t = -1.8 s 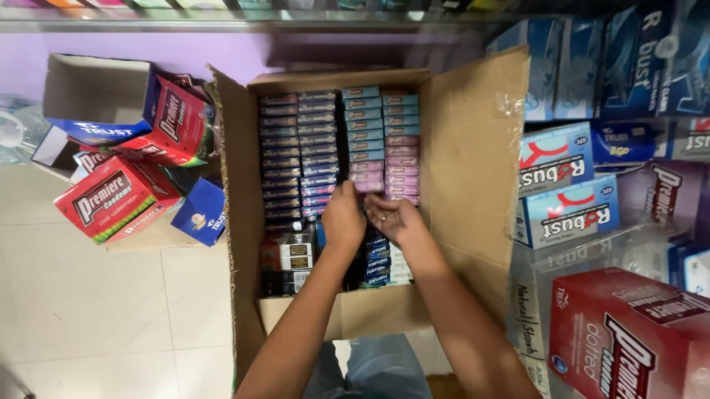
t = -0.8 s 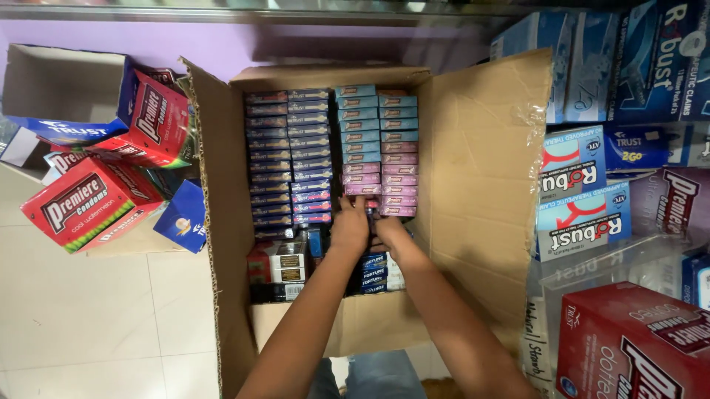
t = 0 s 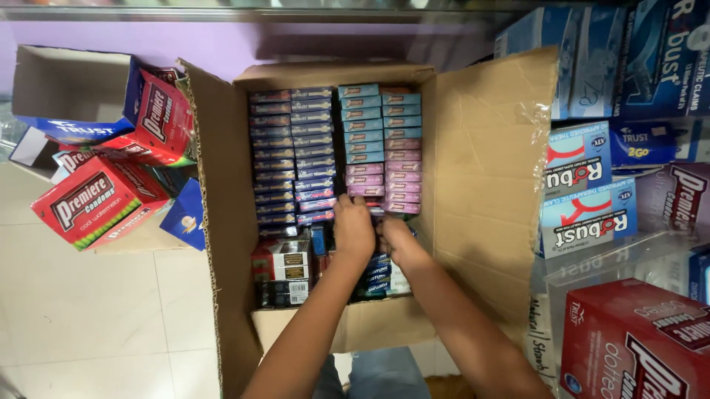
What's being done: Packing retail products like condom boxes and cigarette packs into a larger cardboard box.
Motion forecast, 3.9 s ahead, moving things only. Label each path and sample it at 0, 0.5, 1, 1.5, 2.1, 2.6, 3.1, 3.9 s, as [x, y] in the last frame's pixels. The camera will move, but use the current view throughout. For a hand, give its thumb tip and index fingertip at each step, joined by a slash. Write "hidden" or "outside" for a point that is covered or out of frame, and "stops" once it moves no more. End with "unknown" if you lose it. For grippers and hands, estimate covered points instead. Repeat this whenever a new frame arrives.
large cardboard box with green tape: [339, 199] [339, 199] [339, 199] [339, 199] [339, 199] [339, 199] [339, 199] [364, 217]
left hand: [359, 215]/[357, 206] [359, 215]/[354, 205] [357, 213]/[356, 199] [362, 216]/[359, 218] [356, 213]/[350, 221] [339, 218]/[334, 228] [301, 323]/[290, 306] [329, 380]/[299, 335]
right hand: [379, 221]/[373, 219] [372, 222]/[374, 232] [380, 219]/[373, 207] [355, 238]/[354, 234] [341, 238]/[338, 240] [381, 228]/[382, 230] [381, 270]/[391, 251] [354, 350]/[340, 319]

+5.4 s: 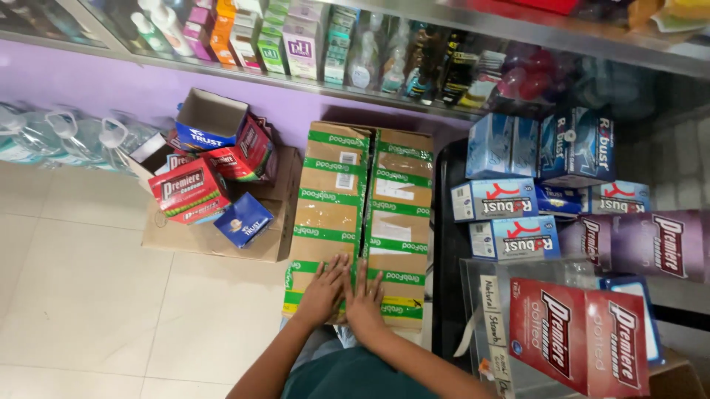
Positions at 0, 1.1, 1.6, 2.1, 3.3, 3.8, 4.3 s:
large cardboard box with green tape: [361, 227] [370, 240] [349, 242] [348, 234] [358, 233] [353, 233] [360, 224]
left hand: [342, 293]/[347, 264] [324, 131]/[323, 133] [270, 166]/[269, 167] [253, 174]/[247, 162] [360, 239]/[360, 208] [352, 211]/[365, 191] [349, 170]/[362, 136]
right hand: [345, 307]/[349, 269] [370, 302]/[359, 279] [385, 315]/[363, 288] [377, 330]/[365, 293] [388, 297]/[381, 298] [370, 234]/[384, 211] [350, 181]/[359, 156]

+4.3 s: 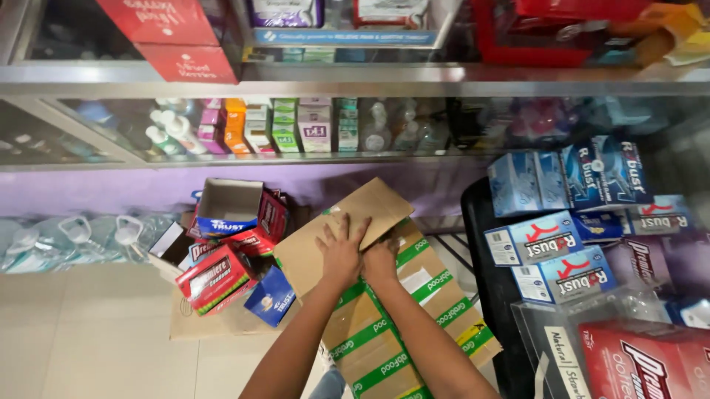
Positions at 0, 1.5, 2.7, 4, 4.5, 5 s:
large cardboard box with green tape: [377, 294] [376, 302] [380, 300] [385, 302] [385, 297] [392, 303]
left hand: [359, 252]/[367, 217] [349, 299]/[354, 270] [398, 342]/[403, 305] [408, 345]/[416, 307] [405, 320]/[417, 303] [395, 324]/[418, 307]
right hand: [361, 257]/[366, 230] [353, 298]/[363, 267] [402, 364]/[395, 343] [401, 354]/[411, 331] [387, 367]/[388, 344] [412, 391]/[409, 383]

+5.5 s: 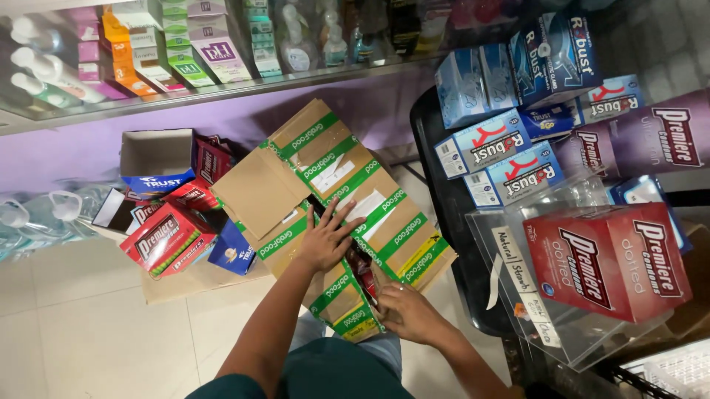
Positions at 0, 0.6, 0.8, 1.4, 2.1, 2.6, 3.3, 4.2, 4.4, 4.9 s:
large cardboard box with green tape: [333, 222] [327, 224] [329, 224] [325, 228] [327, 225] [328, 224] [324, 223] [314, 219] [319, 224] [327, 228]
left hand: [349, 239]/[364, 218] [346, 237]/[360, 213] [347, 237]/[361, 213] [362, 297]/[366, 238] [348, 262]/[361, 228] [336, 285]/[334, 262] [274, 272]/[296, 256] [316, 266]/[308, 259] [361, 277]/[348, 265] [380, 275]/[358, 252]
right hand: [384, 326]/[388, 313] [391, 344]/[377, 339] [383, 339]/[373, 333] [367, 332]/[368, 323] [330, 298]/[353, 263] [335, 289]/[355, 253] [358, 221]/[371, 206] [357, 217]/[371, 185] [364, 235]/[377, 201] [413, 306]/[397, 265]

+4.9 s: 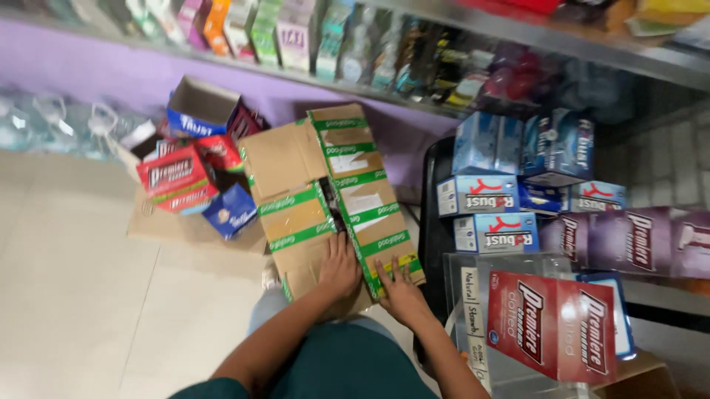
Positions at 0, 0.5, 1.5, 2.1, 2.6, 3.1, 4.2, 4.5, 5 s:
large cardboard box with green tape: [331, 208] [344, 213] [338, 205] [338, 204] [336, 204] [338, 201] [338, 192] [342, 196] [342, 196]
left hand: [360, 265]/[349, 239] [362, 261]/[359, 242] [308, 287]/[309, 282] [282, 291]/[284, 294] [307, 324]/[307, 322] [336, 295]/[349, 286] [380, 261]/[400, 250] [361, 217]/[386, 208] [404, 200]/[408, 197]
right hand: [379, 301]/[379, 260] [377, 296]/[390, 255] [347, 253]/[389, 249] [346, 240]/[393, 242] [347, 244]/[392, 245] [349, 242]/[394, 240] [366, 295]/[369, 282] [371, 239]/[377, 222] [371, 229]/[373, 218]

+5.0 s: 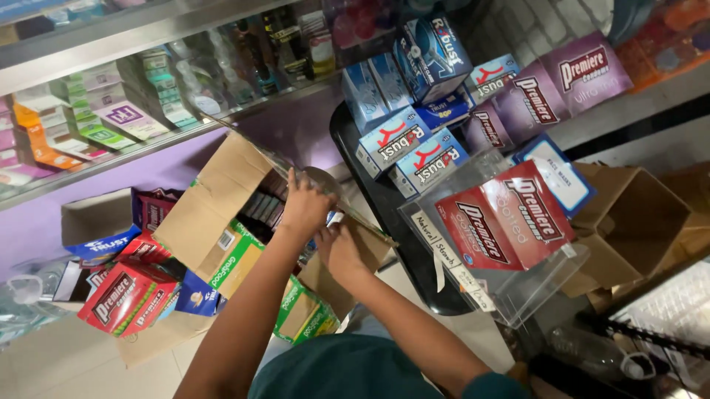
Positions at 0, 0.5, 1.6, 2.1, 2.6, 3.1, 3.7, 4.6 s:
large cardboard box with green tape: [277, 235] [257, 234] [273, 245] [274, 244] [278, 241] [281, 235] [267, 235] [273, 243]
left hand: [329, 205]/[333, 199] [309, 244]/[328, 226] [196, 214]/[175, 169] [203, 199]/[217, 164] [213, 231]/[229, 203] [235, 231]/[248, 202] [315, 300]/[290, 251] [304, 290]/[237, 308]
right hand: [325, 243]/[322, 232] [391, 282]/[382, 266] [270, 249]/[252, 229] [296, 220]/[275, 193] [312, 187]/[296, 160] [295, 218]/[274, 192] [336, 288]/[341, 233] [335, 207]/[348, 208]

